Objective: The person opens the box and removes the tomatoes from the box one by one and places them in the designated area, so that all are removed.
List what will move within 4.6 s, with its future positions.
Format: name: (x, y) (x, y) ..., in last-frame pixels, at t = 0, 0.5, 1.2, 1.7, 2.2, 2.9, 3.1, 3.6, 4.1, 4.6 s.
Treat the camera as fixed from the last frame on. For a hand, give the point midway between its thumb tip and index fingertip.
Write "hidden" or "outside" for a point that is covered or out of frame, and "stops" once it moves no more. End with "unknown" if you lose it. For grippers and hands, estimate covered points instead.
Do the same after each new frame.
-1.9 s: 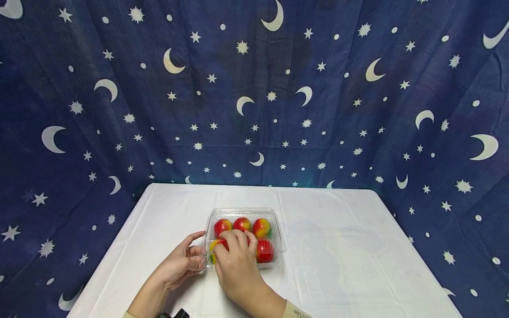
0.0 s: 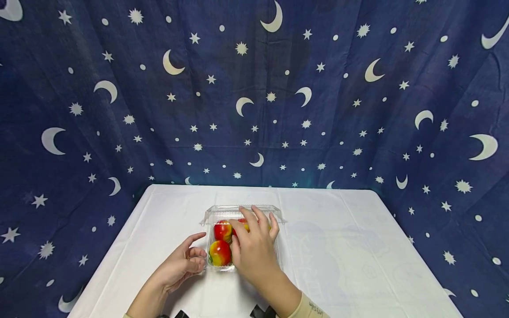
clear plastic clamshell box: (243, 235) (242, 234) (242, 231) (242, 228) (241, 227) (241, 226) stops
right hand: (233, 231) (244, 221) (260, 209) (265, 202) (276, 195) (284, 194) (284, 194) (283, 196) stops

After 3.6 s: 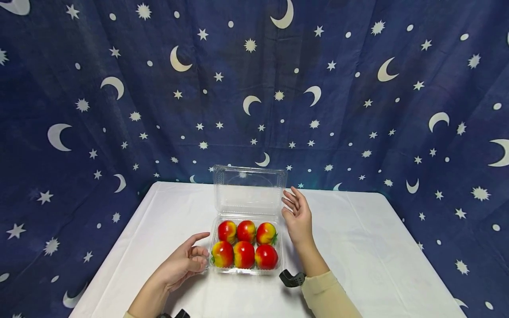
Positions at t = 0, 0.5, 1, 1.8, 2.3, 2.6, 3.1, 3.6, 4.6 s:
right hand: (289, 198) (288, 199) (287, 200) (285, 203) (284, 205) (283, 205) (283, 207) (283, 208) (287, 210)

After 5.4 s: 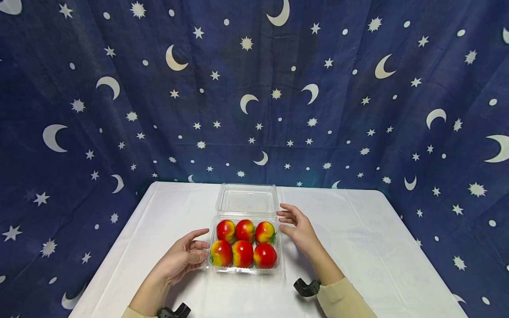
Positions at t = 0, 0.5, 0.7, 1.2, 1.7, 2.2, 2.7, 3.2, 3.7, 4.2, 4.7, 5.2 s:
red and yellow tomato: (265, 255) (265, 255) (265, 255) (265, 255) (265, 255) (265, 255) (265, 258) (264, 257) (265, 256) (266, 253) (267, 247) (269, 243)
right hand: (281, 216) (278, 223) (277, 226) (271, 235) (266, 243) (266, 247) (264, 251) (262, 254) (263, 251) (265, 247) (270, 241) (274, 237)

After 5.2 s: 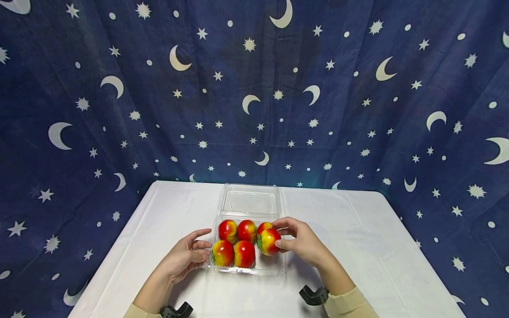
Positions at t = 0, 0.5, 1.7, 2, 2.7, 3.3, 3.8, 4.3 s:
red and yellow tomato: (270, 242) (274, 237) (288, 227) (292, 225) (298, 222) (300, 224) (302, 224) (304, 226)
right hand: (275, 236) (280, 232) (296, 224) (301, 222) (308, 220) (310, 221) (314, 222) (314, 222)

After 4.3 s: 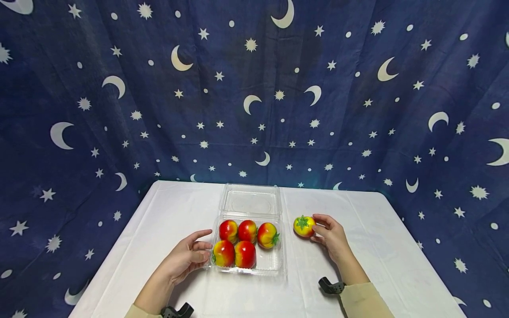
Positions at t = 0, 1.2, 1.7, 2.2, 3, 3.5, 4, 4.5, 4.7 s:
right hand: (315, 222) (314, 219) (314, 219) (317, 220) (323, 218) (313, 216) (295, 219) (282, 222) (278, 222)

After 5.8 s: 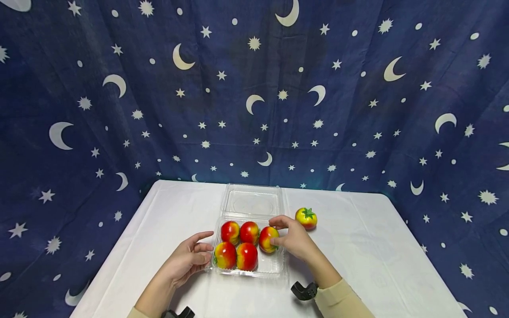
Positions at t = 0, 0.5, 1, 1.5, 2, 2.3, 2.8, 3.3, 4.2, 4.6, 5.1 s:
red and yellow tomato: (269, 239) (269, 241) (269, 245) (270, 243) (270, 246) (269, 248) (270, 247) (270, 248) (269, 250) (268, 247) (269, 241)
right hand: (271, 233) (271, 233) (275, 229) (273, 234) (268, 239) (266, 241) (267, 241) (268, 242) (266, 246) (268, 241) (272, 235)

